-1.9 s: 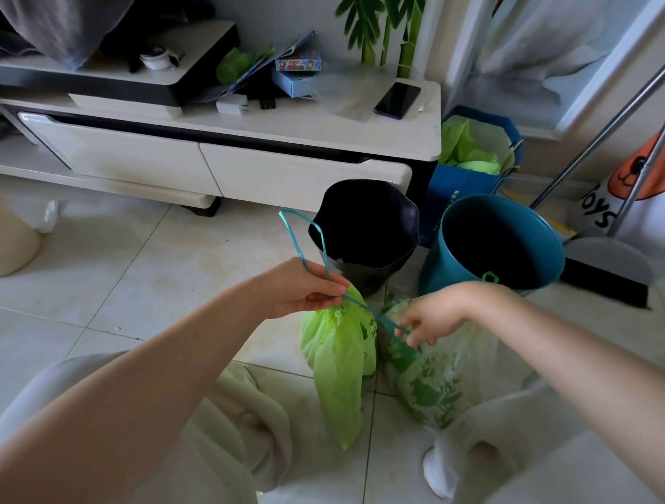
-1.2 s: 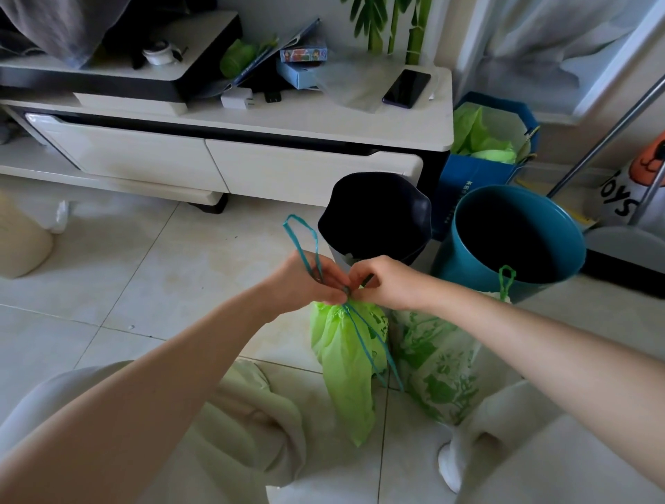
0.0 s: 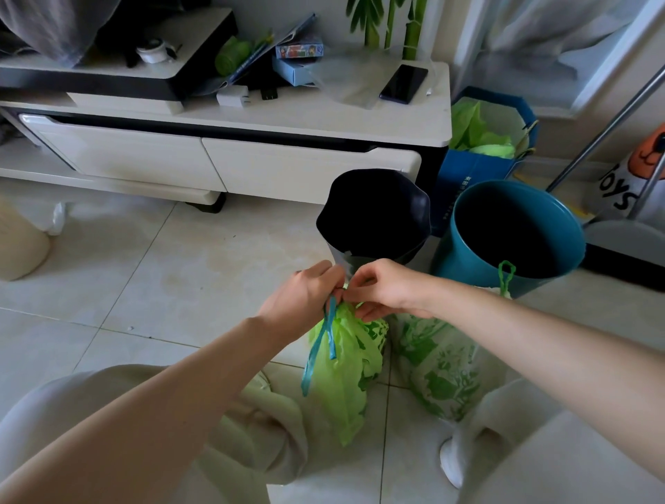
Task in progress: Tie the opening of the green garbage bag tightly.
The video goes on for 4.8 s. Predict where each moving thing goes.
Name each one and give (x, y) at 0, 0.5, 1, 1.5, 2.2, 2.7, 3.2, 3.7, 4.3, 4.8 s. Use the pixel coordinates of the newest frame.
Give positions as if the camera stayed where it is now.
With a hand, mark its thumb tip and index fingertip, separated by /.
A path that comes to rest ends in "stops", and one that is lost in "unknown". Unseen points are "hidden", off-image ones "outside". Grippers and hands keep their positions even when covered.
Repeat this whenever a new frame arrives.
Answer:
lime green garbage bag: (346, 362) (346, 363) (346, 358) (346, 357) (347, 359) (347, 357) (348, 354) (361, 361) (366, 352) (370, 357)
left hand: (334, 287)/(330, 291) (339, 292)/(333, 298) (340, 290)/(335, 293) (330, 293)/(326, 296) (330, 299)/(329, 300) (284, 292)/(287, 295) (254, 227)/(251, 239) (379, 232)/(396, 257) (379, 198)/(386, 207) (401, 215)/(412, 227)
right hand: (341, 295)/(344, 295) (343, 299)/(341, 298) (342, 276)/(340, 277) (391, 253)/(389, 252) (391, 238)/(392, 247) (408, 252)/(402, 265) (416, 246)/(410, 256) (406, 212)/(397, 216) (442, 243)/(433, 242) (516, 276)/(523, 290)

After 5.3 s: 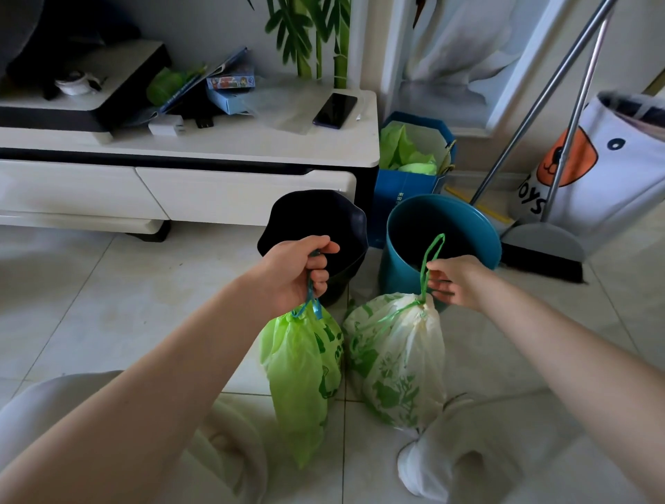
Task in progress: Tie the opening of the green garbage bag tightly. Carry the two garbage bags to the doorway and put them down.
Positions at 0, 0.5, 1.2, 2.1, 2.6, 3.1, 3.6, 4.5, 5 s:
lime green garbage bag: (301, 374) (299, 376) (300, 376) (483, 434) outside outside hidden hidden hidden
white garbage bag with green print: (395, 358) (396, 364) (396, 372) (588, 428) outside outside hidden hidden hidden
left hand: (329, 239)/(335, 251) (328, 241)/(334, 254) (341, 247)/(348, 258) (644, 218)/(638, 255) outside outside unknown
right hand: (428, 267)/(426, 270) (384, 297)/(380, 299) (380, 313)/(390, 321) outside outside outside unknown

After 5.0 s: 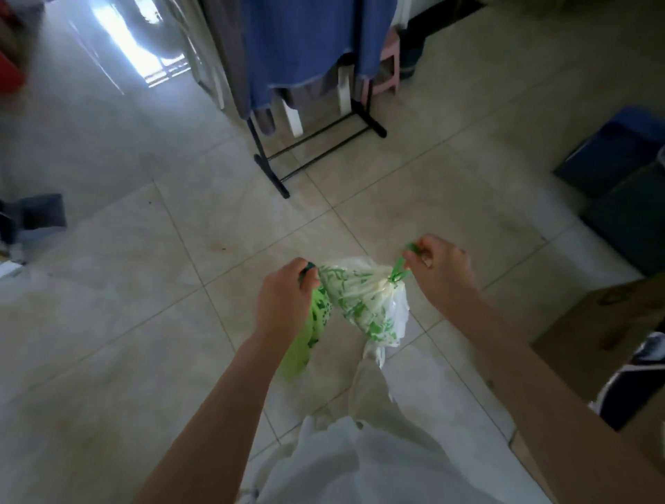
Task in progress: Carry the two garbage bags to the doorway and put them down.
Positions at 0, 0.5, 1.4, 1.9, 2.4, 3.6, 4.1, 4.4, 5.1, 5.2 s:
lime green garbage bag: (310, 327) (416, 141) outside outside outside outside outside outside outside outside
white garbage bag with green print: (370, 301) (473, 152) outside outside outside outside outside outside outside outside
left hand: (311, 267)/(311, 279) (406, 101)/(407, 112) outside outside outside outside outside outside outside outside
right hand: (406, 249)/(411, 258) (498, 107)/(496, 116) outside outside outside outside outside outside outside outside

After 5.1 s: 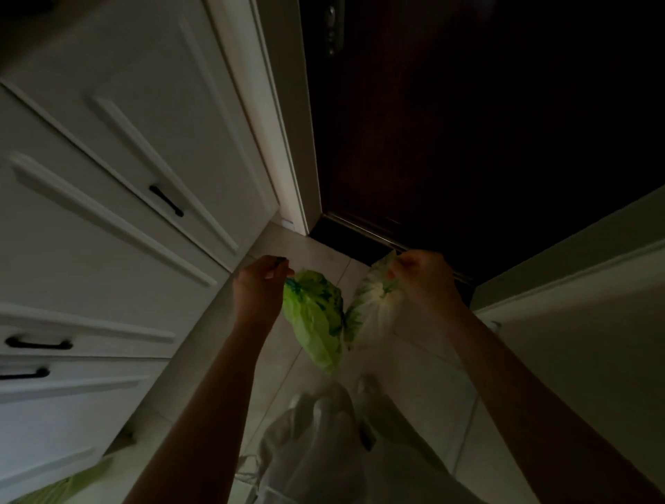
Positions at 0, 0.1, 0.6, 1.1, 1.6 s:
lime green garbage bag: (314, 315) (319, 294) (306, 229) (295, 219) (302, 210)
white garbage bag with green print: (374, 303) (377, 277) (357, 206) (341, 200) (331, 194)
left hand: (280, 260)/(286, 264) (283, 245)/(288, 250) (283, 214)/(286, 215) (285, 214)/(284, 216) (280, 197)/(279, 199)
right hand: (394, 264)/(388, 275) (394, 243)/(389, 254) (379, 190)/(377, 191) (364, 190)/(362, 195) (338, 175)/(337, 177)

